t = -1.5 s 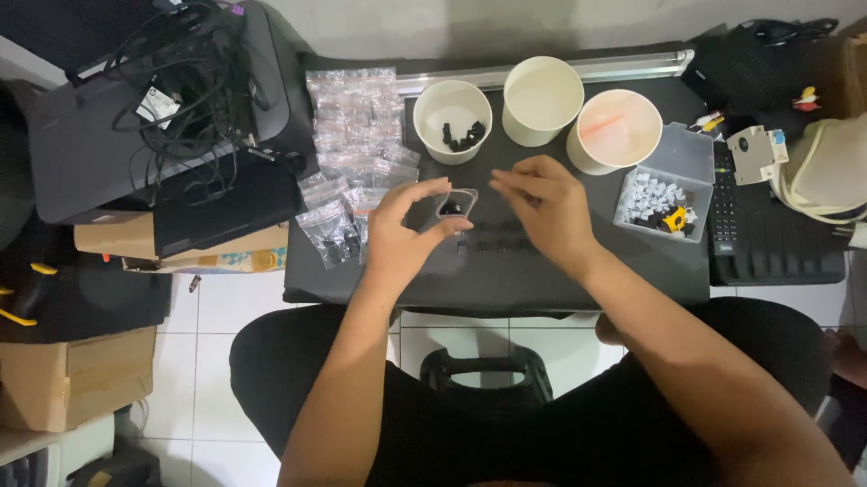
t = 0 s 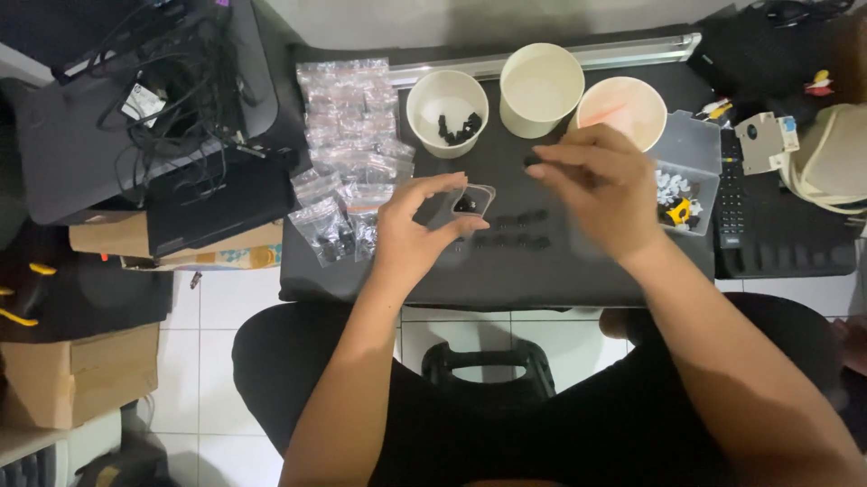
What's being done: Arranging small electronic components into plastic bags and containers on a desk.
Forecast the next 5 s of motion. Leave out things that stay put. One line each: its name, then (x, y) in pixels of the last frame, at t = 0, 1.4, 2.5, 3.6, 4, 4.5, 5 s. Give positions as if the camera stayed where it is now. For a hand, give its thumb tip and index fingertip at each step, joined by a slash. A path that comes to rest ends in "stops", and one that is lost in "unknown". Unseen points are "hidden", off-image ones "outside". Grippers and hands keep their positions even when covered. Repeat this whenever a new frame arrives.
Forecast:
clear zip bag with black components: (470, 204) (423, 211) (487, 213) (482, 225) (506, 194) stops
left hand: (486, 224)/(460, 174) (435, 226)/(411, 187) (506, 232)/(481, 171) (507, 241)/(477, 180) (489, 200)/(477, 188) (478, 192)/(477, 189) (497, 201)/(492, 195)
right hand: (534, 166)/(540, 151) (462, 208)/(461, 198) (513, 201)/(506, 192) (513, 220)/(502, 213) (536, 192)/(531, 185) (525, 193)/(523, 191) (522, 195)/(521, 186)

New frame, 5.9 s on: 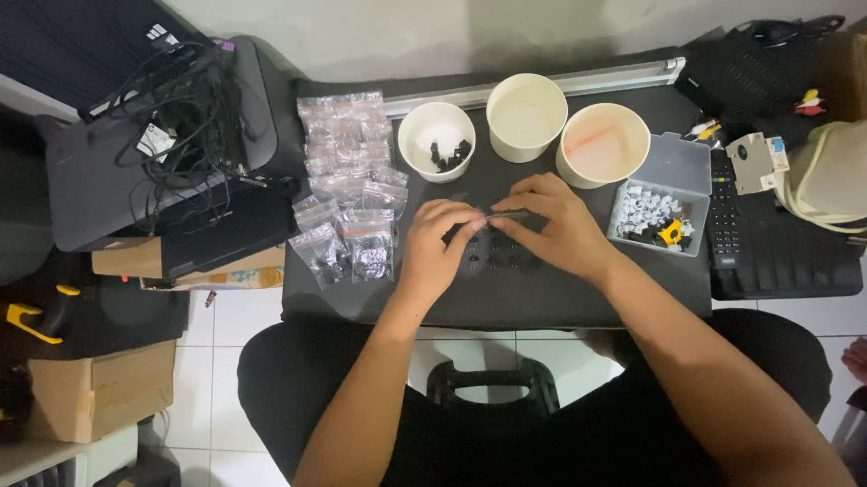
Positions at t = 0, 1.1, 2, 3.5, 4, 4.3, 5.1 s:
clear zip bag with black components: (493, 222) (491, 224) (484, 213) (398, 251) (339, 257) (335, 248) (325, 235)
left hand: (481, 220)/(483, 218) (471, 221)/(472, 219) (496, 222)/(488, 224) (367, 278)/(362, 266) (305, 275)/(305, 272) (303, 271)/(301, 267) (315, 256)/(294, 259)
right hand: (497, 222)/(500, 211) (513, 219)/(509, 212) (514, 209)/(510, 204) (407, 241)/(409, 235) (322, 253)/(322, 247) (320, 245)/(322, 238) (326, 230)/(331, 219)

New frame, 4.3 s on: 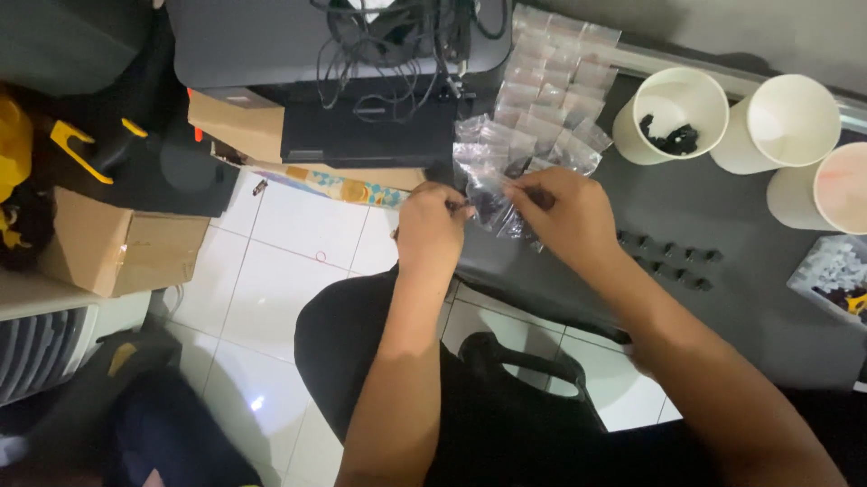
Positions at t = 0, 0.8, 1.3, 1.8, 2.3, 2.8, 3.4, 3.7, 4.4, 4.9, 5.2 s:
clear zip bag with black components: (488, 193) (494, 177) (481, 182) stops
empty clear zip bag: hidden hidden hidden hidden hidden outside outside (798, 238) (739, 249) (741, 247) (730, 253)
left hand: (467, 210)/(461, 204) (510, 202)/(477, 196) (652, 234)/(628, 224) (685, 245)/(667, 236) outside outside/(864, 193) outside (803, 239)/(802, 225) (732, 249)/(714, 237) (740, 243)/(730, 225) (745, 249)/(728, 225)
right hand: (513, 190)/(515, 183) (540, 178)/(547, 167) (703, 236)/(703, 231) (766, 263)/(758, 252) outside outside outside (809, 239)/(822, 228) (759, 244)/(761, 223) (762, 252)/(776, 225) (745, 261)/(761, 227)

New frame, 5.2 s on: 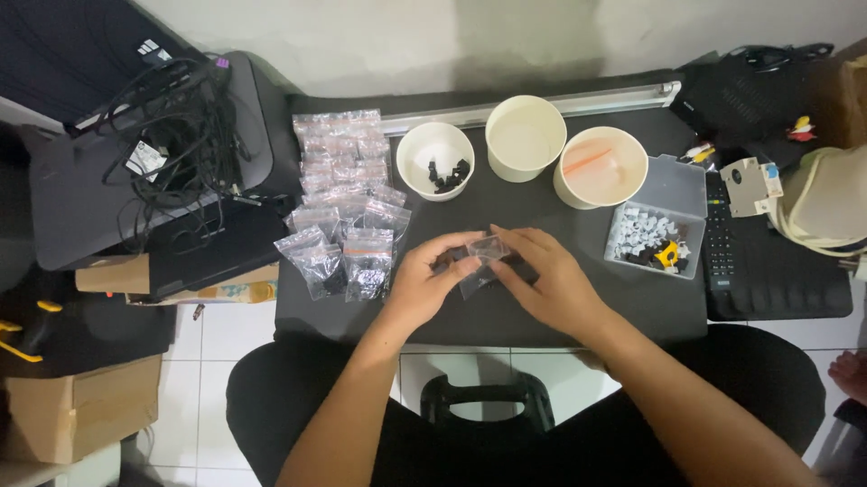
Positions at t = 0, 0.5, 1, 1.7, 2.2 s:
left hand: (482, 257)/(481, 238) (495, 272)/(484, 246) (482, 260)/(482, 244) (506, 284)/(492, 255) (493, 278)/(485, 236)
right hand: (492, 265)/(493, 234) (493, 268)/(496, 246) (500, 257)/(502, 250) (514, 251)/(516, 242) (503, 267)/(498, 247)

